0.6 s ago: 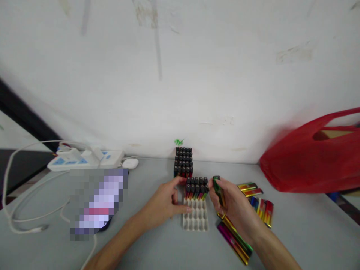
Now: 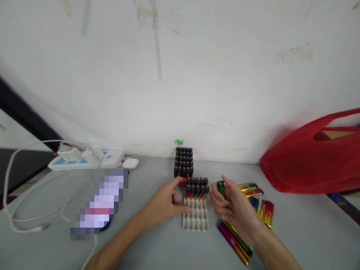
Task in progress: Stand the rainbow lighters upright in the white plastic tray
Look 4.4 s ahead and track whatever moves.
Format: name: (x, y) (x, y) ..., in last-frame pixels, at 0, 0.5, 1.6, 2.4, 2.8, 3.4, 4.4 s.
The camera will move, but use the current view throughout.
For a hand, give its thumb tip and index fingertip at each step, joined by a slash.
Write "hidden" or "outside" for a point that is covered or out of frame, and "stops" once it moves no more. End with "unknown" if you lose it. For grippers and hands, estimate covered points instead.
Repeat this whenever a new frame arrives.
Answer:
green and gold lighter: (222, 191) (223, 192) (219, 194) (221, 191) (221, 190) (205, 194) (191, 203)
right hand: (217, 176)/(222, 200) (215, 183)/(225, 201) (214, 180)/(216, 202) (216, 186)/(224, 200) (219, 176)/(216, 194) (206, 196)/(199, 191) (188, 211)/(189, 202)

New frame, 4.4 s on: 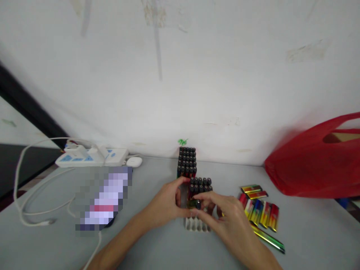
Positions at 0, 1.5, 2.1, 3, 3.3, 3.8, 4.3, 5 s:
silver and gold lighter: hidden hidden (243, 183) (235, 180) (225, 192) (220, 196) (219, 196) (216, 200)
green and gold lighter: (250, 187) (248, 190) (237, 181) (228, 181) stops
left hand: (200, 216)/(193, 186) (197, 212)/(192, 185) (197, 212)/(191, 185) (197, 212)/(191, 185) (198, 212)/(192, 185) (197, 212)/(192, 185) (198, 212)/(192, 185) (195, 191)/(193, 184)
right hand: (191, 211)/(192, 201) (248, 183)/(257, 183) (232, 182)/(240, 175) (226, 174)/(227, 181) (220, 179)/(229, 206) (214, 189)/(224, 211) (214, 185)/(224, 210) (211, 191)/(219, 214)

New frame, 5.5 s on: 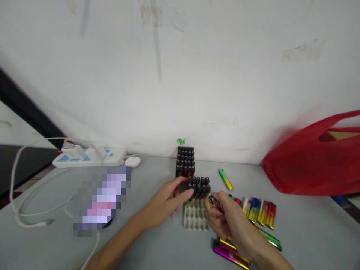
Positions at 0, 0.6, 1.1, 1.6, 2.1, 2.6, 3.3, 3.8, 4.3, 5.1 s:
silver and gold lighter: (214, 201) (216, 206) (195, 200) stops
green and gold lighter: (226, 180) (226, 180) (226, 180) (226, 180) (226, 180) (226, 180) (219, 179) (215, 183) (226, 178) (221, 192)
left hand: (193, 191)/(191, 184) (192, 189)/(190, 183) (192, 190)/(191, 183) (193, 190)/(191, 184) (193, 190)/(191, 185) (193, 190)/(191, 184) (192, 190)/(191, 183) (192, 187)/(192, 185) (191, 187)/(190, 183) (186, 185)/(187, 177)
right hand: (208, 192)/(215, 214) (210, 188)/(203, 204) (197, 202)/(196, 200) (198, 202)/(194, 196) (198, 205)/(192, 198) (197, 203)/(191, 195) (221, 182)/(217, 185) (217, 186)/(210, 181) (220, 178)/(219, 182) (215, 178)/(222, 204)

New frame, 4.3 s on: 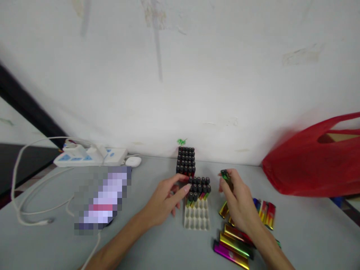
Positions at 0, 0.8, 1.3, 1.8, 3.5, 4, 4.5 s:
green and gold lighter: (227, 178) (221, 192) (220, 193) (219, 193) (219, 194) (220, 194) hidden
left hand: (192, 187)/(190, 183) (186, 185)/(188, 177) (191, 191)/(195, 176) (191, 192)/(193, 173) (193, 194)/(198, 177) stops
right hand: (220, 178)/(220, 182) (216, 178)/(223, 204) (213, 182)/(222, 203) (213, 183)/(221, 204) (214, 183)/(217, 203) (213, 186)/(220, 205) unknown

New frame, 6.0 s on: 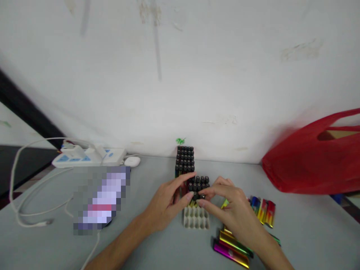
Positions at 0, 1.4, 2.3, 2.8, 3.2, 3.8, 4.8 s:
red and gold lighter: hidden (233, 211) (224, 197) (231, 183) (223, 191) stops
green and gold lighter: (224, 205) (222, 206) (213, 198) stops
left hand: (192, 193)/(196, 176) (187, 184)/(196, 175) (187, 185)/(197, 175) (187, 185)/(197, 176) (187, 185)/(197, 176) (188, 186)/(197, 176) (189, 188)/(197, 176)
right hand: (198, 200)/(196, 198) (221, 205)/(224, 195) (225, 200)/(223, 193) (221, 179)/(221, 185) (216, 180)/(225, 203) (213, 184)/(220, 204) (215, 176)/(218, 201)

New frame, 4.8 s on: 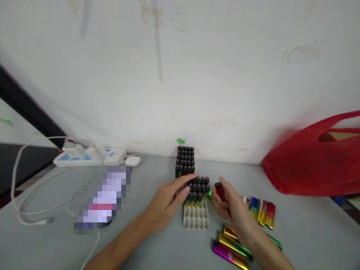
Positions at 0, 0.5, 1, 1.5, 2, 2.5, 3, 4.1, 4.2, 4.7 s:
red and gold lighter: (220, 192) (217, 197) (219, 194) (220, 199) (208, 198) (199, 215) (192, 231) (206, 204) (206, 205) (203, 201)
right hand: (215, 177)/(218, 202) (211, 187)/(219, 206) (212, 179)/(218, 204) (215, 181)/(212, 195) (206, 199)/(199, 196) (201, 205)/(203, 211) (199, 248)/(189, 234) (200, 209)/(201, 203) (200, 209)/(201, 204) (217, 187)/(219, 190)

